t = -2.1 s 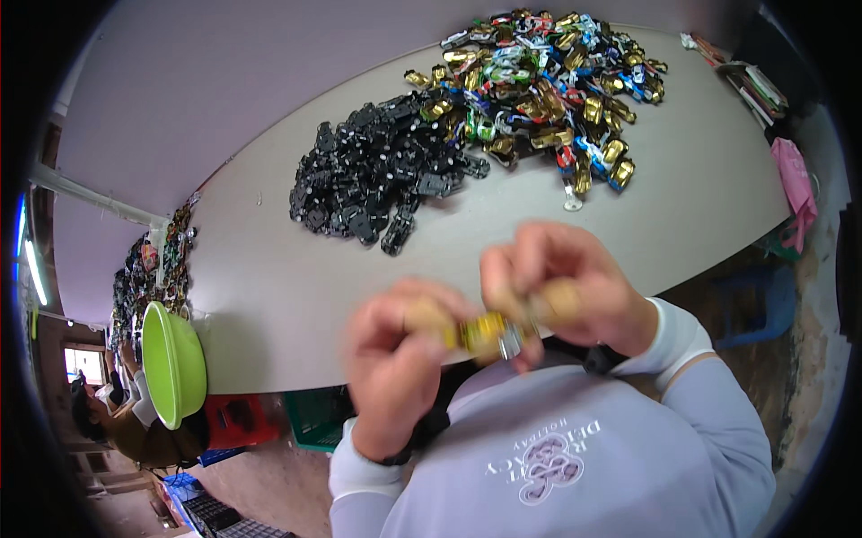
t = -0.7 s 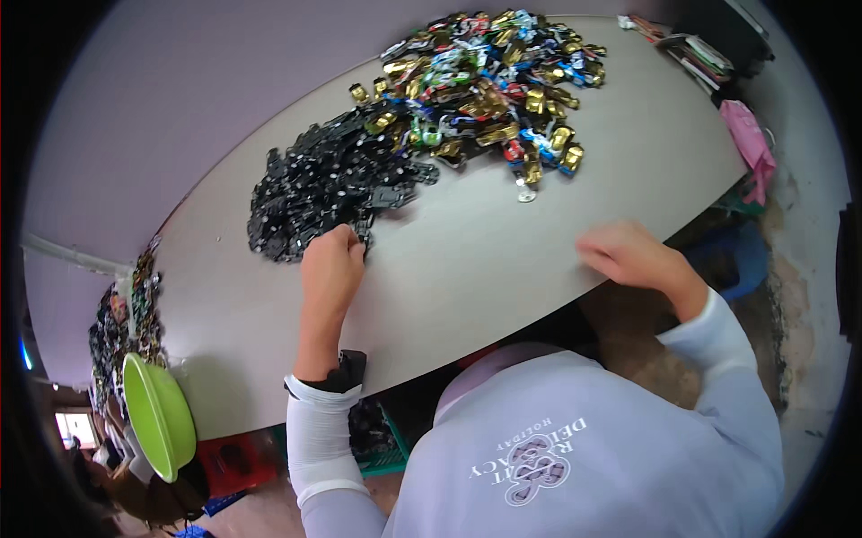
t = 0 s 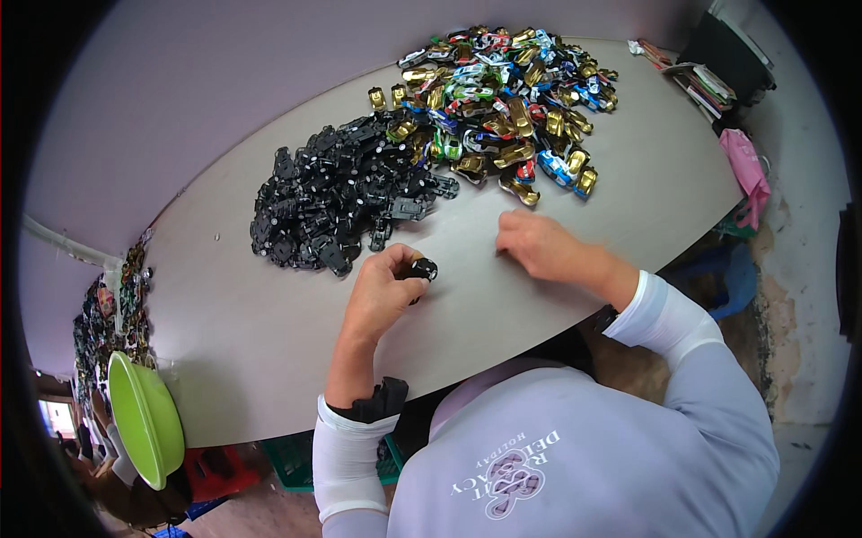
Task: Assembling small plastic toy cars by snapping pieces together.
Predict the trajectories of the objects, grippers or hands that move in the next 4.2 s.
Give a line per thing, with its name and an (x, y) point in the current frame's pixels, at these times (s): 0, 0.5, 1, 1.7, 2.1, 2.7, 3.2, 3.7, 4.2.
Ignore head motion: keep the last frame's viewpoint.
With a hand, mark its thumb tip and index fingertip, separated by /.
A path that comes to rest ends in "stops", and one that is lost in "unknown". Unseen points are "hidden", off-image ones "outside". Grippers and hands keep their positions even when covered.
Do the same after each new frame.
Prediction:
black toy car chassis: (419, 270) (415, 291) (408, 292) (415, 277) (424, 268) (416, 269) (433, 268) (421, 263) (432, 265)
dark car shell with gold inside: hidden hidden hidden (468, 182) (461, 226) (460, 236) (458, 264) (463, 233) (449, 251)
left hand: (423, 284)/(423, 270) (409, 287)/(405, 269) (417, 289)/(402, 273) (425, 269)/(410, 260) (431, 255)/(413, 242) (405, 261)/(405, 247) (435, 265)/(425, 247) (420, 260)/(405, 241) (432, 261)/(419, 239)
right hand: (516, 243)/(505, 242) (471, 150)/(466, 147) (487, 159)/(482, 156) (466, 181)/(454, 167) (477, 215)/(469, 210) (473, 241)/(454, 223) (454, 254)/(456, 249) (478, 218)/(464, 213) (466, 261)/(456, 242)

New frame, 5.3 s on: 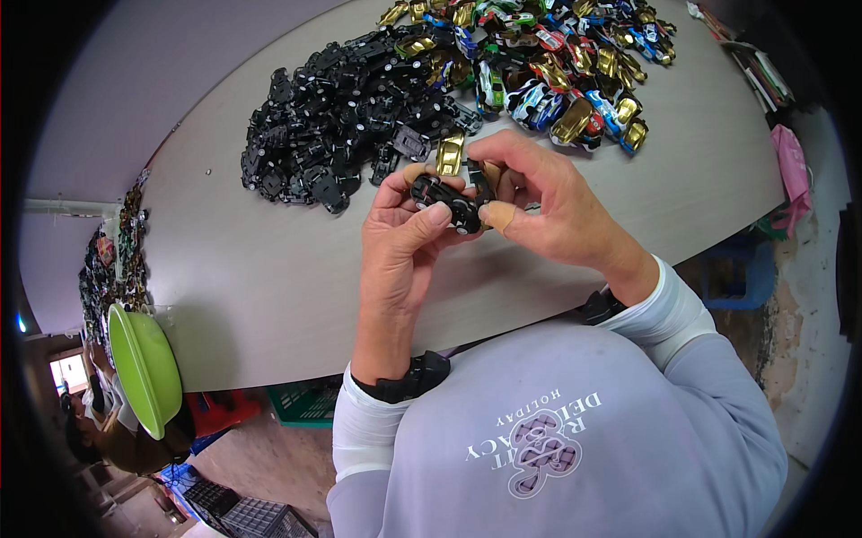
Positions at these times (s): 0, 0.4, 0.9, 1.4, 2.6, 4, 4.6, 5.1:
black toy car chassis: (446, 203) (469, 208) (482, 216) (470, 230) (460, 269) (244, 299) stops
dark car shell with gold inside: (481, 186) (482, 203) (491, 210) (476, 223) (464, 264) (243, 298) stops
black-and-white car shell with gold inside: (450, 153) (450, 153) (450, 153) (450, 153) (450, 153) (480, 171) (453, 212) (480, 199)
left hand: (448, 206)/(433, 167) (471, 219)/(462, 178) (471, 236)/(476, 189) (485, 239)/(483, 220) (471, 277)/(449, 212) (386, 181)/(406, 156) (462, 238)/(457, 232) (428, 211)/(410, 219)
right hand: (493, 210)/(473, 163) (494, 220)/(473, 185) (494, 227)/(486, 199) (507, 221)/(506, 216) (477, 264)/(464, 246) (496, 166)/(495, 147) (475, 185)/(471, 178) (494, 214)/(484, 201)

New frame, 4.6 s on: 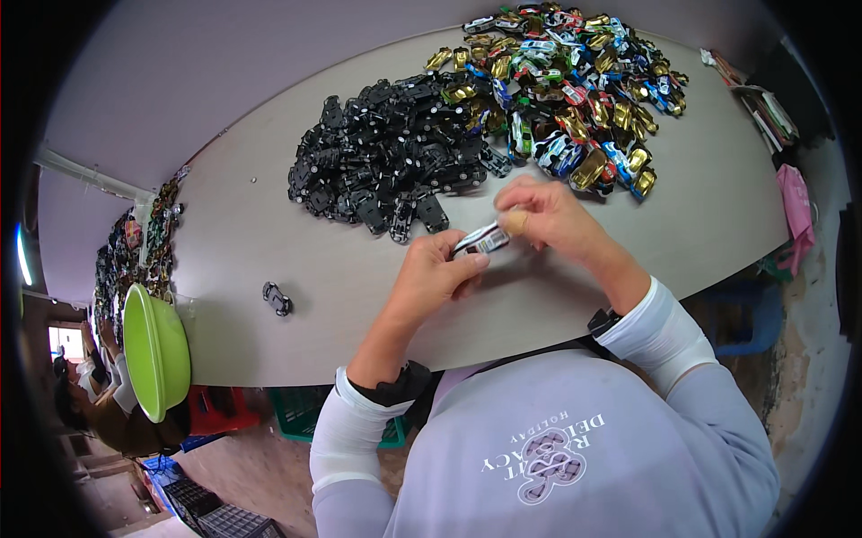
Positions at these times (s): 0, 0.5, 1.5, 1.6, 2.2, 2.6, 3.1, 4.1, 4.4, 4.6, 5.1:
black-and-white car shell with gold inside: (482, 242) (505, 232) (471, 227) (475, 225) (496, 221) (481, 245) (488, 266) (494, 266) (498, 264) stops
black toy car chassis: (431, 213) (431, 213) (464, 240) (465, 240) (465, 242) (469, 253) (479, 268) (487, 272) (492, 271) (493, 271) (492, 279)
left hand: (488, 265)/(484, 261) (460, 239)/(443, 246) (469, 246)/(462, 223) (466, 246)/(456, 218) (464, 252)/(452, 203) (477, 268)/(466, 220) (481, 281)/(474, 238) (492, 285)/(486, 242) (495, 284)/(489, 243) (497, 284)/(496, 251) (509, 287)/(503, 273)
right hand: (503, 219)/(500, 214) (517, 247)/(509, 234) (480, 249)/(469, 224) (483, 245)/(473, 218) (498, 248)/(493, 208) (496, 265)/(478, 228) (501, 279)/(489, 253) (505, 276)/(497, 260) (506, 273)/(498, 259) (505, 276)/(501, 261) (521, 269)/(516, 262)

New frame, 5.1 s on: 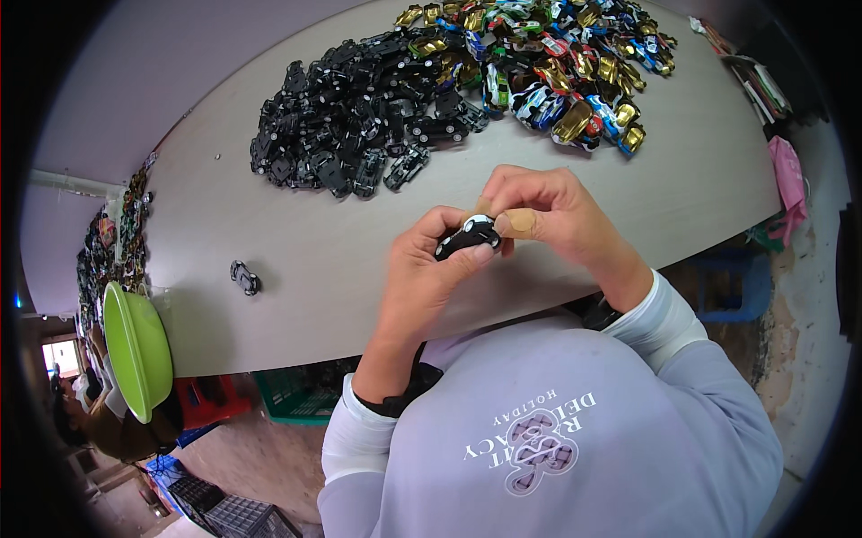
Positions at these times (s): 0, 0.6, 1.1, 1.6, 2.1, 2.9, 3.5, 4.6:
black-and-white car shell with gold inside: (475, 225) (445, 222) (445, 231) (442, 218) (398, 186) (235, 234) stops
black toy car chassis: (466, 241) (441, 219) (448, 243) (439, 224) (396, 190) (235, 237) stops
black toy car chassis: hidden hidden hidden hidden hidden (423, 159) (424, 147) (444, 149)
blue car shell: hidden hidden hidden hidden hidden (487, 147) (474, 123) (468, 145)
left hand: (486, 249)/(479, 234) (451, 224)/(443, 200) (460, 238)/(462, 220) (451, 229)/(456, 219) (393, 197)/(396, 184) (400, 169)/(410, 154) (415, 160)/(424, 123) (445, 130)/(454, 117)
right hand: (499, 228)/(494, 221) (482, 228)/(477, 222) (469, 215)/(471, 213) (462, 212)/(454, 206) (458, 166)/(462, 167) (484, 145)/(476, 134) (492, 134)/(480, 116) (477, 159)/(477, 137)

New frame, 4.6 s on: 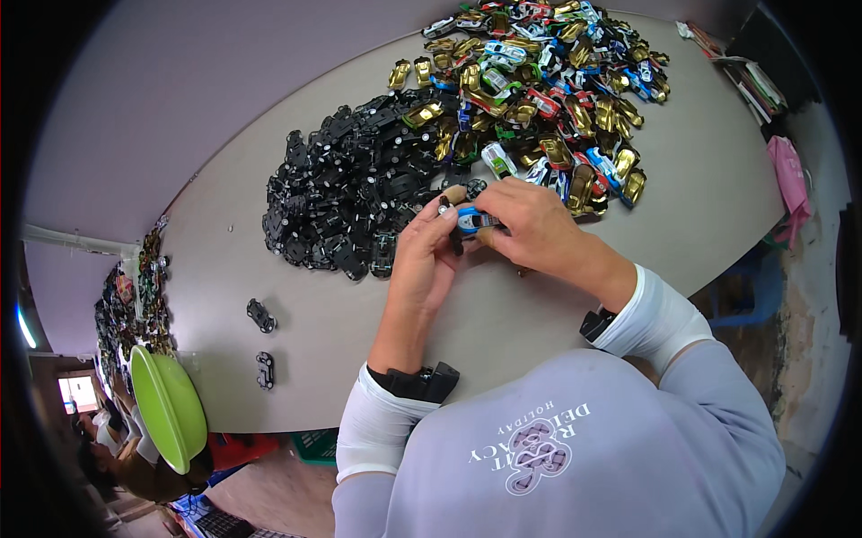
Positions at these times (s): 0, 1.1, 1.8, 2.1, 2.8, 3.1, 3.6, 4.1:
black toy car chassis: (453, 226) (474, 225) (465, 223) (467, 224) (480, 234) (484, 229) (473, 238) (455, 218)
blue car shell: (475, 221) (488, 227) (503, 208) (498, 213) (487, 231) (490, 226) (477, 231) (460, 211)
left hand: (452, 209)/(459, 190) (470, 224)/(463, 209) (458, 225)/(452, 175) (464, 228)/(454, 178) (477, 230)/(478, 212) (481, 231)/(482, 206) (490, 244)/(478, 227) (462, 224)/(442, 186)
right hand: (484, 233)/(483, 212) (487, 221)/(475, 194) (504, 211)/(495, 182) (498, 218)/(492, 188) (488, 234)/(482, 210) (490, 233)/(492, 207) (500, 225)/(494, 216) (487, 224)/(487, 222)

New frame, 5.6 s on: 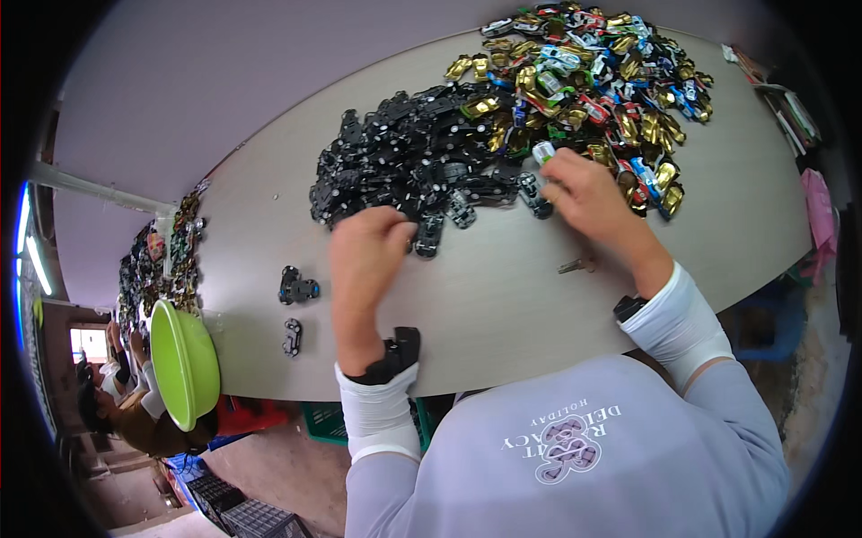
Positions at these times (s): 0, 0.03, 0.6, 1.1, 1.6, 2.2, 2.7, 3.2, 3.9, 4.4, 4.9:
black toy car chassis: (533, 195) (531, 194) (538, 228) (501, 189) (484, 199) (494, 192) (498, 190) (493, 184) (498, 188) (511, 198) (512, 205)
white-and-green car shell: (544, 155) (544, 155) (542, 157) (535, 156) (530, 149) (519, 174) (534, 170) (531, 171) (528, 172) (517, 190) (525, 205)
left hand: (409, 231)/(400, 225) (420, 232)/(410, 225) (511, 233)/(533, 215) (499, 209)/(490, 187) (492, 200)/(482, 173) (504, 199)/(490, 168) (496, 191)/(493, 157) (485, 187)/(482, 151) (497, 191)/(488, 152) (513, 203)/(508, 167) (510, 201)/(514, 172)
right hand: (547, 189)/(548, 178) (542, 194)/(544, 182) (547, 174)/(546, 157) (533, 182)/(541, 160) (548, 171)/(550, 157) (531, 192)/(525, 165) (535, 181)/(526, 144) (534, 189)/(523, 148) (531, 193)/(524, 158) (531, 201)/(518, 171) (563, 195)/(519, 177)

